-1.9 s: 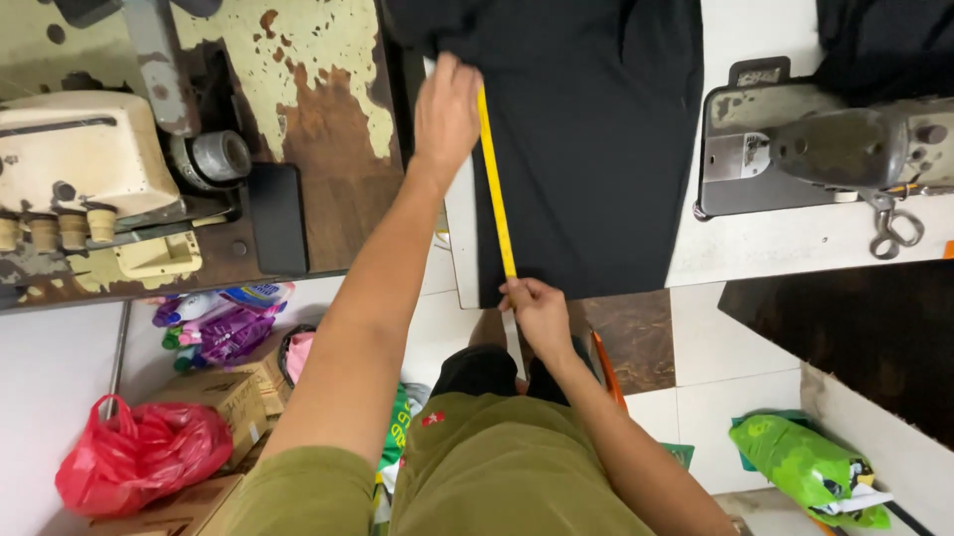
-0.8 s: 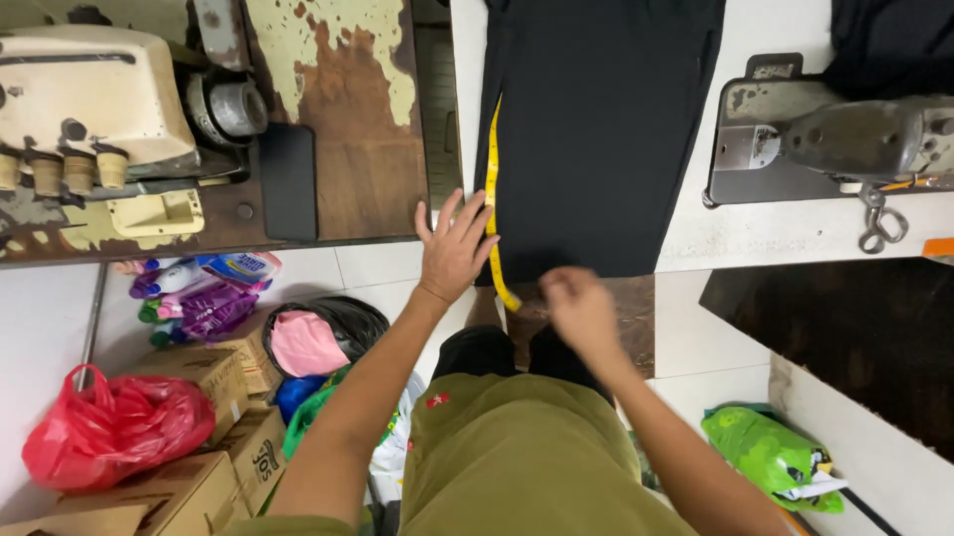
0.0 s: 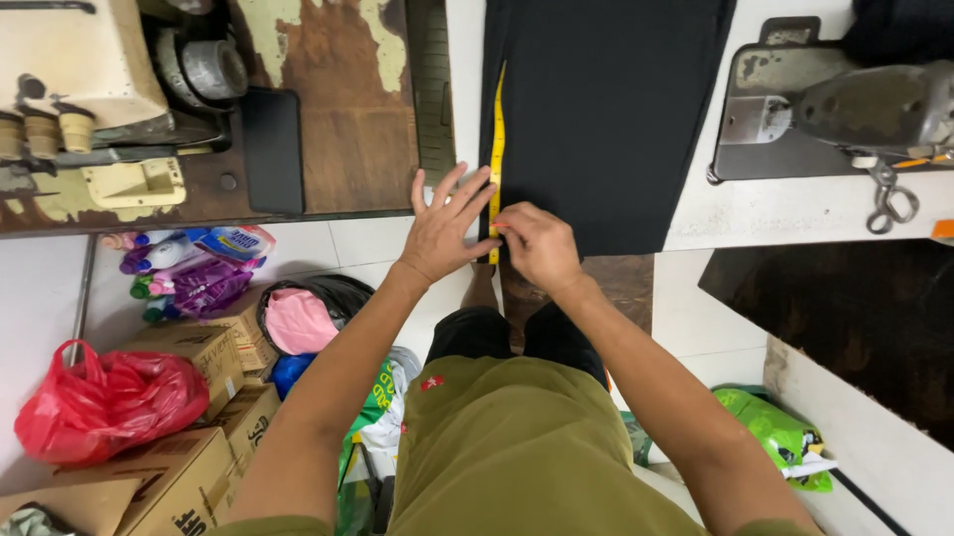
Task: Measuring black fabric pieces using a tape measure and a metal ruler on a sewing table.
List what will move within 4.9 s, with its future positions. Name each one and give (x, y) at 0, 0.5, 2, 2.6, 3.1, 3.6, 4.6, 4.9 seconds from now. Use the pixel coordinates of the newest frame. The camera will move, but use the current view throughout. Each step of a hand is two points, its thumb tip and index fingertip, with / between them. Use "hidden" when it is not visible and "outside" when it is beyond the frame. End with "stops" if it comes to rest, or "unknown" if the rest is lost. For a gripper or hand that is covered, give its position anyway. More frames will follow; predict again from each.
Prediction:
yellow tape measure: (496, 156) (525, 143) (550, 116) (669, 203) (647, 207) (592, 207) (581, 204) (582, 207)
left hand: (503, 242)/(496, 186) (541, 228)/(526, 180) (580, 59)/(577, 53) (649, 207)/(638, 207) (617, 211)/(606, 207) (508, 212)/(502, 207) (493, 210)/(488, 209) (495, 213)/(492, 213)
right hand: (501, 223)/(494, 224) (664, 247)/(673, 229) (704, 239)/(711, 215) (699, 244)/(706, 215) (681, 253)/(690, 207) (680, 251)/(683, 203) (674, 255)/(670, 204) (675, 254)/(670, 203)

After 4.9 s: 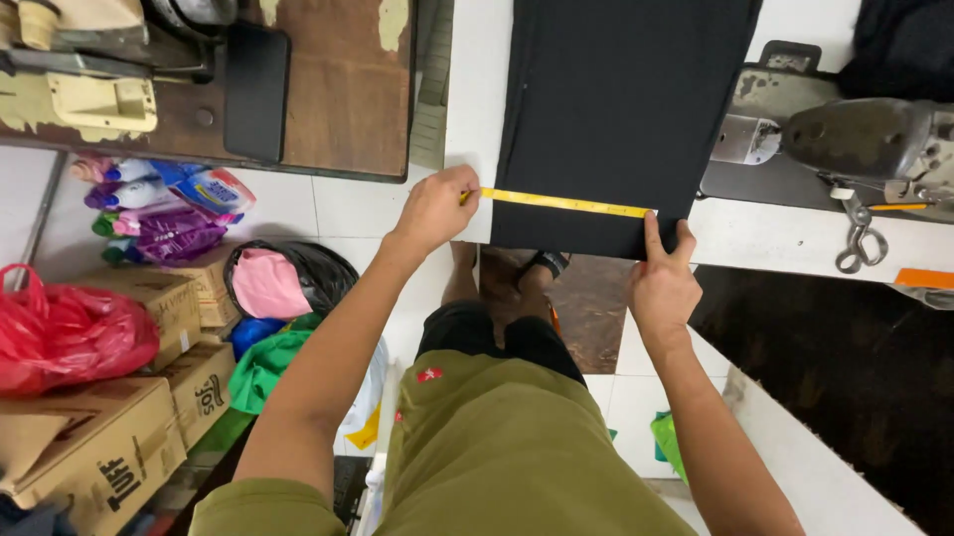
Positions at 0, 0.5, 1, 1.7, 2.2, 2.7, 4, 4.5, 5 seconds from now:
black trouser fabric: (614, 116) (614, 116) (614, 116) (614, 116) (614, 116) (614, 116) (635, 119) (613, 111) (612, 111)
yellow tape measure: (563, 203) (562, 201) (564, 202) (547, 204) (548, 201) (546, 199) (562, 48) (521, 102) (517, 114)
orange-red tailor's chalk: hidden hidden hidden hidden (666, 213) (666, 213) (745, 214) stops
left hand: (477, 196)/(473, 195) (477, 195)/(472, 195) (475, 193)/(470, 187) (633, 242)/(654, 218) (637, 242)/(662, 214) (637, 244)/(662, 214) (673, 57)/(675, 52) (593, 165)/(579, 167) (587, 177)/(576, 179)
right hand: (648, 264)/(650, 212) (646, 266)/(650, 211) (643, 264)/(650, 211) (681, 251)/(683, 230) (676, 219)/(677, 217) (671, 218)/(678, 229) (637, 230)/(666, 194) (634, 253)/(654, 251) (646, 276)/(656, 270)

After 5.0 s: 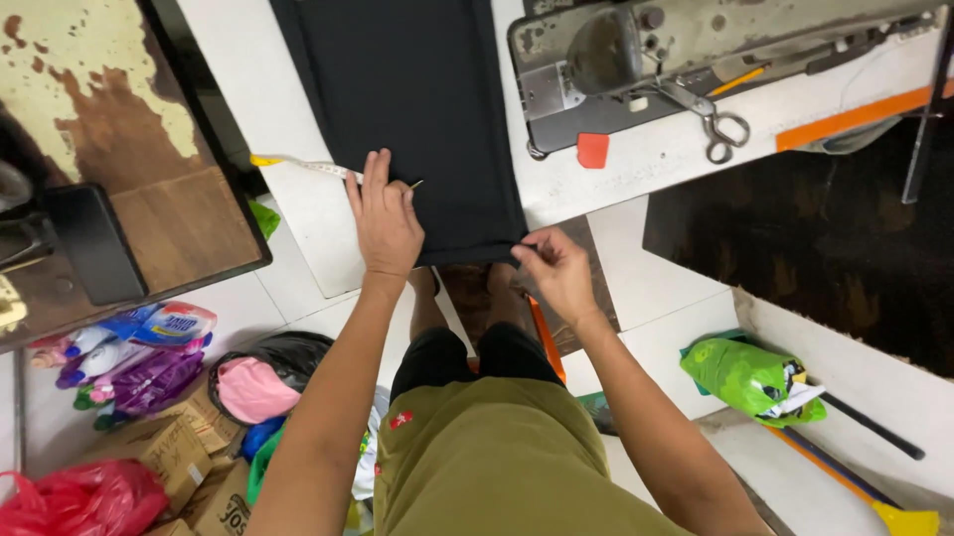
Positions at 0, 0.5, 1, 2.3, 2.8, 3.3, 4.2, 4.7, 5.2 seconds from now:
black trouser fabric: (410, 119) (420, 127) (413, 132) (408, 122) (393, 112) (393, 127) (389, 64) (360, 58) (372, 56)
yellow tape measure: (310, 165) (333, 215) (350, 278) (363, 292) (345, 292) (386, 352) (311, 248) (293, 210) (281, 188)
left hand: (410, 189)/(405, 195) (440, 267)/(422, 252) (356, 271)/(346, 265) (360, 281)/(350, 261) (334, 278)/(330, 273) (376, 340)/(374, 338) (271, 7)/(250, 27) (212, 23)/(226, 47) outside
right hand: (517, 253)/(524, 243) (548, 260)/(547, 261) (532, 272)/(536, 276) (516, 234)/(515, 244) (515, 220)/(517, 218) (518, 276)/(515, 267) (479, 181)/(498, 186) (440, 10)/outside outside

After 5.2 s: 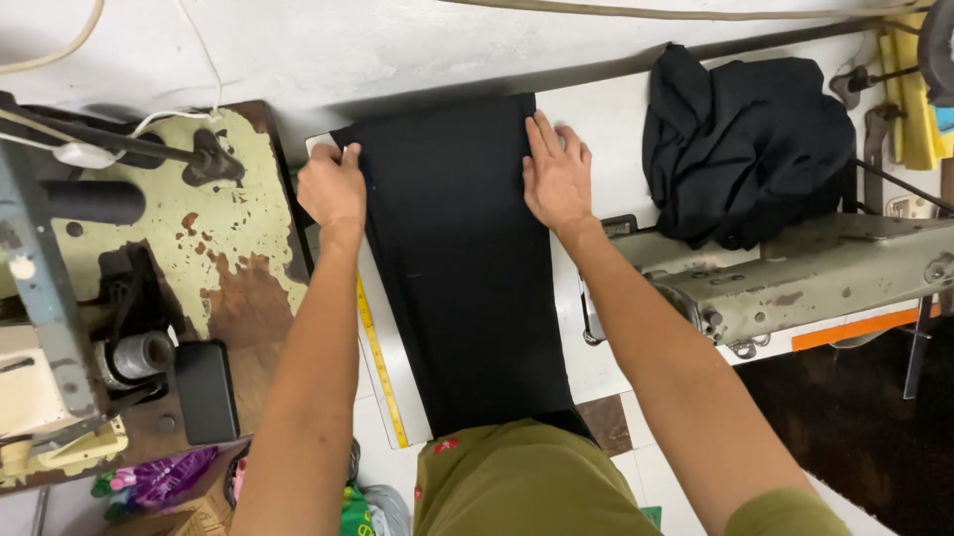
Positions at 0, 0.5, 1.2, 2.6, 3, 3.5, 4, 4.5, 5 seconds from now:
black trouser fabric: (468, 261) (460, 257) (469, 257) (471, 314) (471, 293) (473, 294) (478, 328) (475, 320) (482, 292)
yellow tape measure: (379, 360) (376, 385) (399, 384) (426, 440) hidden hidden hidden hidden (456, 477)
left hand: (358, 148)/(342, 161) (340, 172)/(331, 181) (467, 351)/(460, 332) (409, 410)/(410, 410) (413, 420)/(419, 418) (423, 425)/(415, 427) (418, 425)/(414, 427) (416, 423)/(411, 425) (444, 465)/(438, 466)
right hand: (527, 162)/(529, 120) (513, 174)/(535, 132) (526, 359)/(545, 316) (557, 399)/(564, 396) (576, 397)/(580, 402) (571, 406)/(578, 396) (578, 436)/(572, 421) (572, 421)/(572, 414) (566, 462)/(567, 459)

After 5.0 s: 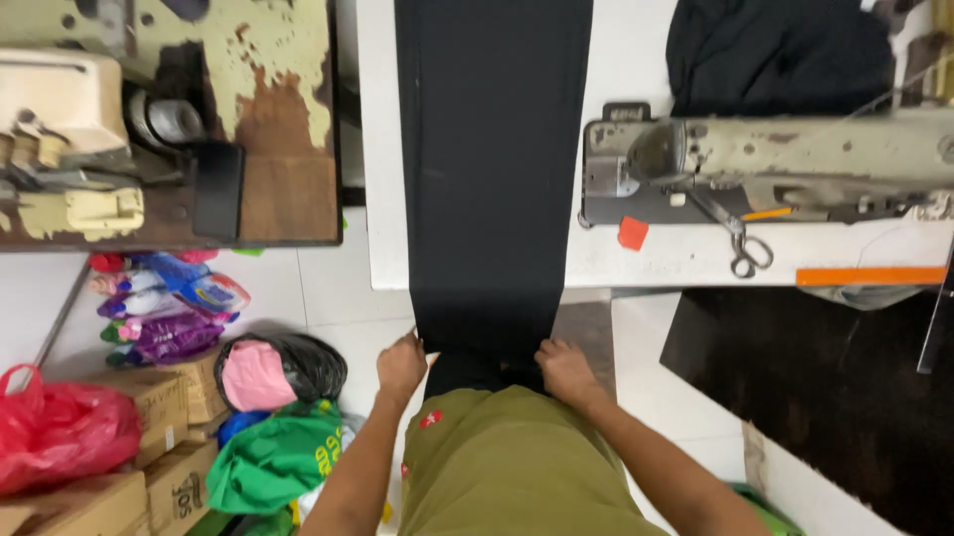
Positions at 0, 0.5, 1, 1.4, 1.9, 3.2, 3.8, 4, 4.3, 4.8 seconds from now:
black trouser fabric: (490, 171) (497, 155) (501, 159) (496, 162) (494, 162) (501, 183) (499, 193) (496, 196) (497, 187) (476, 168)
yellow tape measure: (429, 359) hidden hidden hidden hidden (360, 33) (369, 77) (372, 92) (376, 114) (386, 123)
left hand: (419, 343)/(414, 346) (400, 306)/(395, 314) (398, 89)/(382, 93) (405, 91)/(398, 99) (395, 98)/(394, 105) outside outside outside/(376, 9) (402, 107)/(391, 125) (408, 127)/(390, 123)
right hand: (540, 362)/(541, 361) (526, 232)/(528, 206) (557, 145)/(578, 138) (567, 129)/(574, 132) (566, 120)/(573, 124) (587, 36)/(582, 58) (588, 23)/(587, 34) (581, 34)/(581, 51) (560, 152)/(557, 161) (532, 157)/(547, 121)

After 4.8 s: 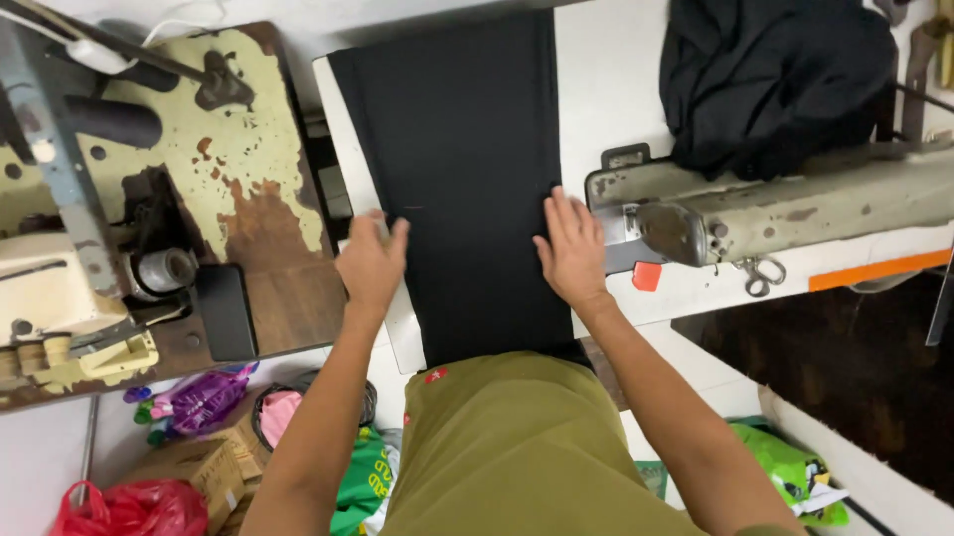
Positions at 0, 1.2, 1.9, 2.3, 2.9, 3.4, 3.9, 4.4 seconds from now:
black trouser fabric: (470, 186) (470, 186) (470, 186) (470, 186) (470, 186) (470, 186) (470, 186) (486, 263)
yellow tape measure: (382, 228) (419, 241) (412, 253) (417, 249) (400, 271) (402, 309) (405, 337) (431, 334)
left hand: (405, 229)/(385, 225) (501, 211)/(502, 205) (503, 216)/(499, 215) (512, 218)/(507, 218) (475, 259)/(472, 258) (478, 312)/(470, 312) (463, 334)/(457, 337) (439, 330)/(422, 330)
right hand: (538, 236)/(548, 201) (539, 236)/(554, 196) (540, 240)/(553, 199) (530, 270)/(537, 228) (531, 286)/(550, 247) (547, 353)/(555, 315) (570, 370)/(567, 339) (560, 345)/(564, 337)

